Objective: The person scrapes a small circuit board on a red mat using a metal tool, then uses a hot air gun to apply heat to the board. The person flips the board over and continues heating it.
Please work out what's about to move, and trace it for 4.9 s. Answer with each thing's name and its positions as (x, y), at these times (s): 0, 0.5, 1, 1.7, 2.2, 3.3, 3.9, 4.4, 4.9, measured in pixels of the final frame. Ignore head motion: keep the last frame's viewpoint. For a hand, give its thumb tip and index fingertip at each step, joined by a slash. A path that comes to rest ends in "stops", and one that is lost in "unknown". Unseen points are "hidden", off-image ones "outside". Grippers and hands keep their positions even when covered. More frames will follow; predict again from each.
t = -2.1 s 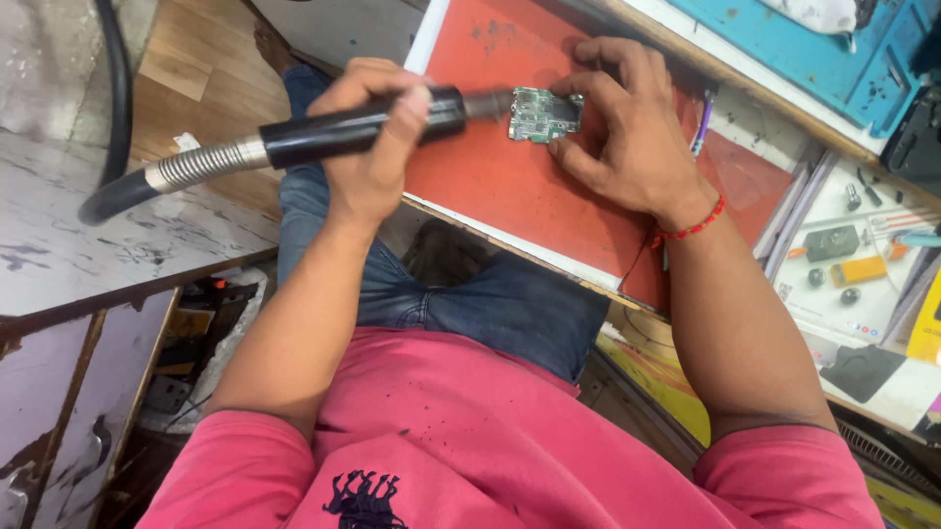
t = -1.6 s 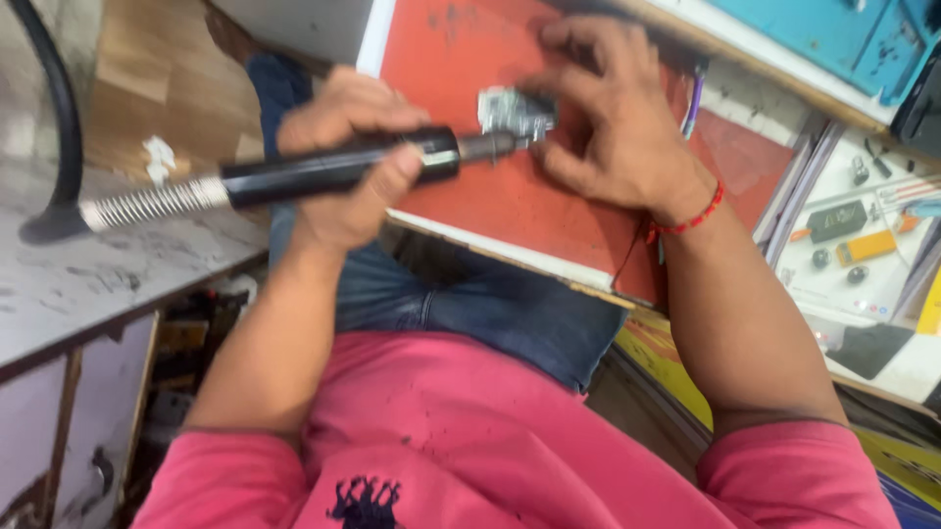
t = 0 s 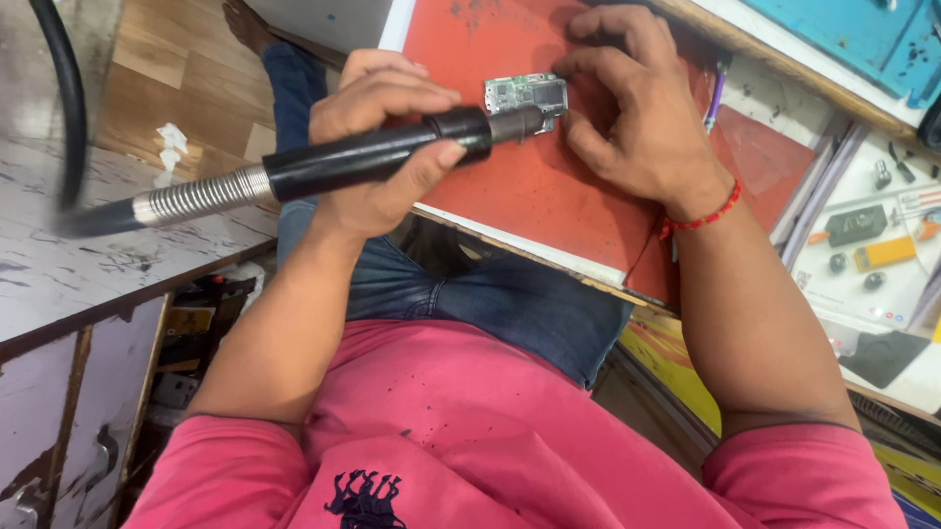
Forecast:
black hot air gun: (368, 156) (361, 155) (352, 144) (343, 139) (351, 150) (350, 168) (367, 177) (360, 164) (338, 154)
left hand: (464, 155)/(447, 108) (448, 128)/(425, 97) (437, 102)/(407, 66) (444, 121)/(424, 87) (443, 119)/(425, 92) (436, 149)/(423, 121) (447, 157)/(427, 121) (449, 154)/(431, 121) (422, 139)/(416, 107)
right hand: (576, 117)/(572, 77) (583, 108)/(579, 64) (572, 129)/(568, 86) (581, 123)/(575, 80) (583, 119)/(581, 77) (573, 126)/(562, 55) (587, 117)/(576, 72) (565, 159)/(570, 137) unknown

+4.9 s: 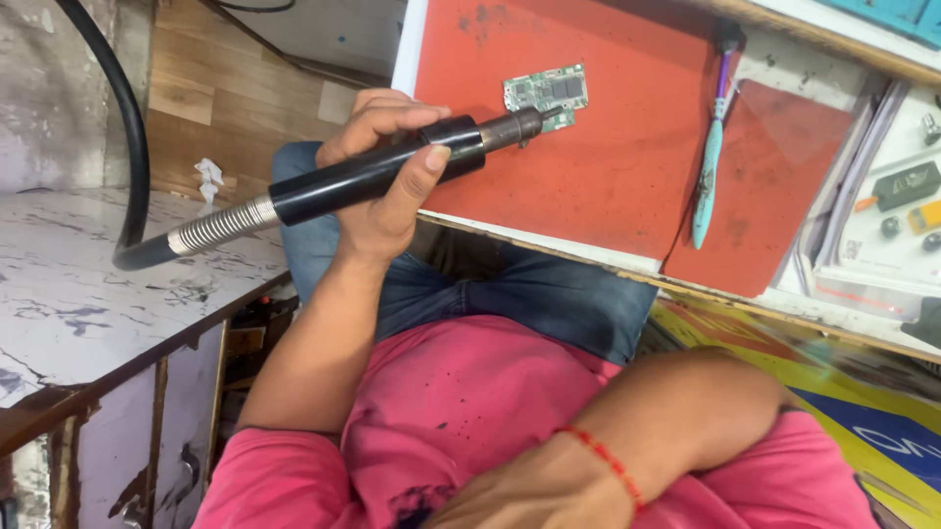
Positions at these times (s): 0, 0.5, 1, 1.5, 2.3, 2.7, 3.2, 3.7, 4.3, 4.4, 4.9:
black hot air gun: (368, 175) (356, 176) (364, 170) (369, 163) (376, 189) (380, 182) (367, 179) (367, 166) (369, 167) (387, 172) (386, 185)
left hand: (446, 150)/(436, 120) (427, 148)/(419, 117) (437, 139)/(425, 112) (444, 132)/(423, 104) (447, 137)/(424, 109) (443, 134)/(427, 110) (445, 138)/(424, 114) (444, 133)/(420, 106) (456, 139)/(432, 109) (461, 138)/(436, 105) (451, 137)/(430, 110)

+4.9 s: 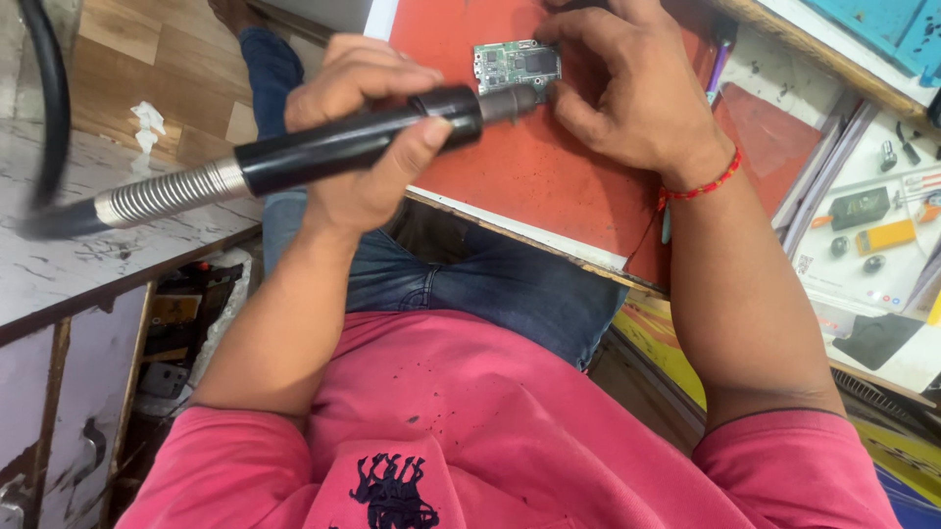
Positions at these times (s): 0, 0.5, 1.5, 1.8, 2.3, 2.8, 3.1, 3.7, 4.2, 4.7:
black hot air gun: (347, 144) (352, 150) (330, 143) (311, 124) (335, 139) (342, 131) (358, 139) (355, 129) (351, 133) (338, 117)
left hand: (426, 100)/(405, 68) (435, 127)/(422, 106) (413, 111)/(400, 81) (397, 88)/(382, 67) (407, 99)/(392, 73) (413, 89)/(397, 65) (448, 115)/(420, 77) (444, 96)/(416, 60) (442, 98)/(423, 75) (416, 87)/(401, 62)
right hand: (570, 88)/(555, 37) (563, 87)/(552, 37) (569, 91)/(555, 32) (557, 105)/(544, 39) (560, 106)/(544, 40) (564, 115)/(550, 47) (570, 92)/(559, 34) (561, 92)/(557, 40) (564, 90)/(564, 42) (565, 81)/(563, 28)

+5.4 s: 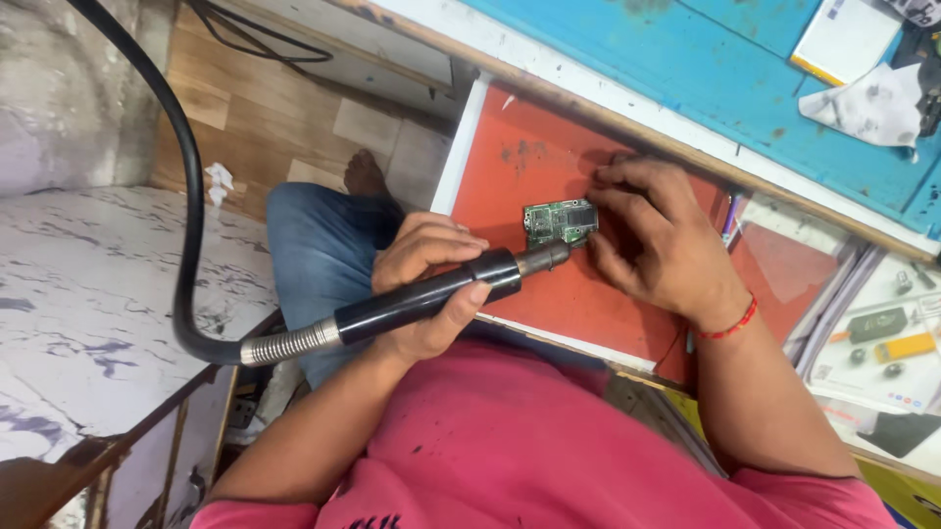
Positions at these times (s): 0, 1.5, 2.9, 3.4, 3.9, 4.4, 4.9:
black hot air gun: (419, 300) (420, 275) (418, 258) (408, 282) (422, 296) (412, 288) (426, 283)
small green circuit board: (560, 222) (563, 188) (598, 208) (589, 205) (586, 209) (577, 220) (571, 223)
left hand: (485, 283)/(472, 249) (485, 251)/(468, 224) (494, 242)/(478, 216) (476, 262)/(460, 230) (489, 279)/(473, 243) (489, 276)/(472, 239) (502, 269)/(480, 233)
right hand: (597, 237)/(598, 193) (607, 201)/(595, 168) (632, 227)/(631, 184) (605, 243)/(633, 181) (617, 234)/(627, 190) (611, 231)/(615, 195) (604, 234)/(610, 200)

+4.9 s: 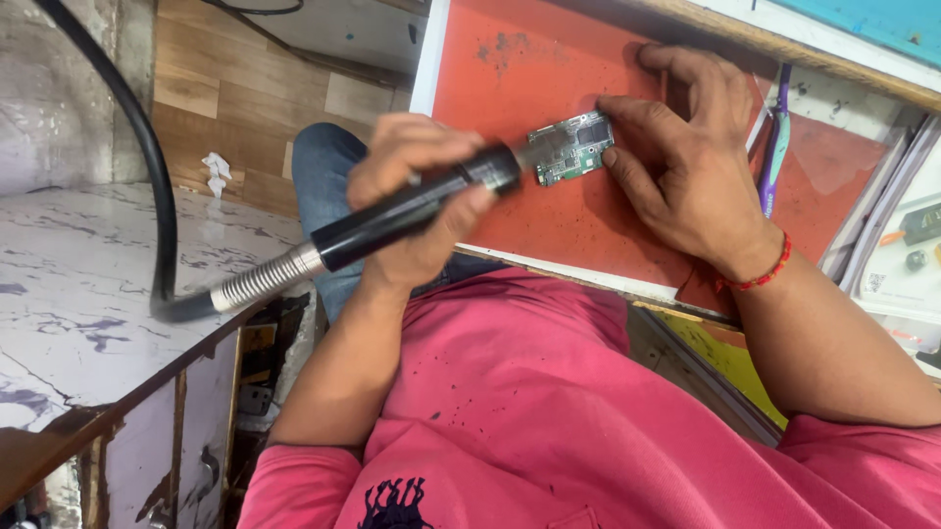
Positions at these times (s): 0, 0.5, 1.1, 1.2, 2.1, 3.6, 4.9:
black hot air gun: (407, 212) (421, 226) (425, 221) (414, 204) (405, 216) (408, 209) (385, 198)
small green circuit board: (570, 147) (567, 142) (572, 131) (571, 136) (587, 116) (566, 144) (575, 126)
left hand: (491, 188)/(463, 151) (502, 210)/(478, 167) (506, 200)/(479, 159) (505, 191)/(475, 152) (481, 190)/(456, 155) (502, 197)/(472, 154) (465, 170)/(443, 145)
right hand: (609, 156)/(612, 113) (606, 156)/(611, 115) (608, 146)/(617, 103) (608, 149)/(615, 106) (626, 135)/(637, 94) (604, 164)/(606, 112) (613, 143)/(618, 94)

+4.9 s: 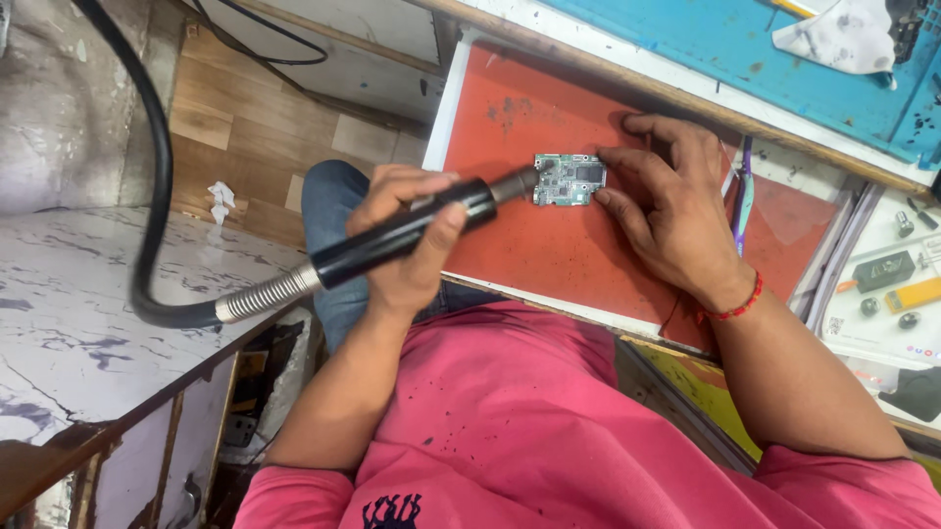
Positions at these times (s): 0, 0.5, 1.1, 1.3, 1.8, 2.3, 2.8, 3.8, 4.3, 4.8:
black hot air gun: (397, 237) (409, 232) (419, 233) (423, 239) (428, 244) (413, 233) (400, 232) (419, 242) (429, 257) (425, 257)
small green circuit board: (568, 179) (566, 179) (563, 146) (563, 146) (559, 153) (548, 173) (558, 170) (554, 187) (553, 183) (568, 166)
left hand: (471, 215)/(452, 192) (489, 220)/(462, 188) (488, 207)/(466, 178) (490, 218)/(470, 186) (502, 231)/(478, 192) (492, 219)/(468, 188) (475, 213)/(456, 188) (490, 217)/(465, 188) (501, 238)/(477, 203) (496, 238)/(472, 200)
right hand: (602, 196)/(606, 154) (600, 193)/(602, 153) (597, 166)/(602, 120) (599, 166)/(602, 122) (597, 171)/(597, 127) (584, 190)/(582, 147) (594, 178)/(590, 138) (587, 199)/(580, 156) (589, 197)/(585, 156) (600, 182)/(601, 141)

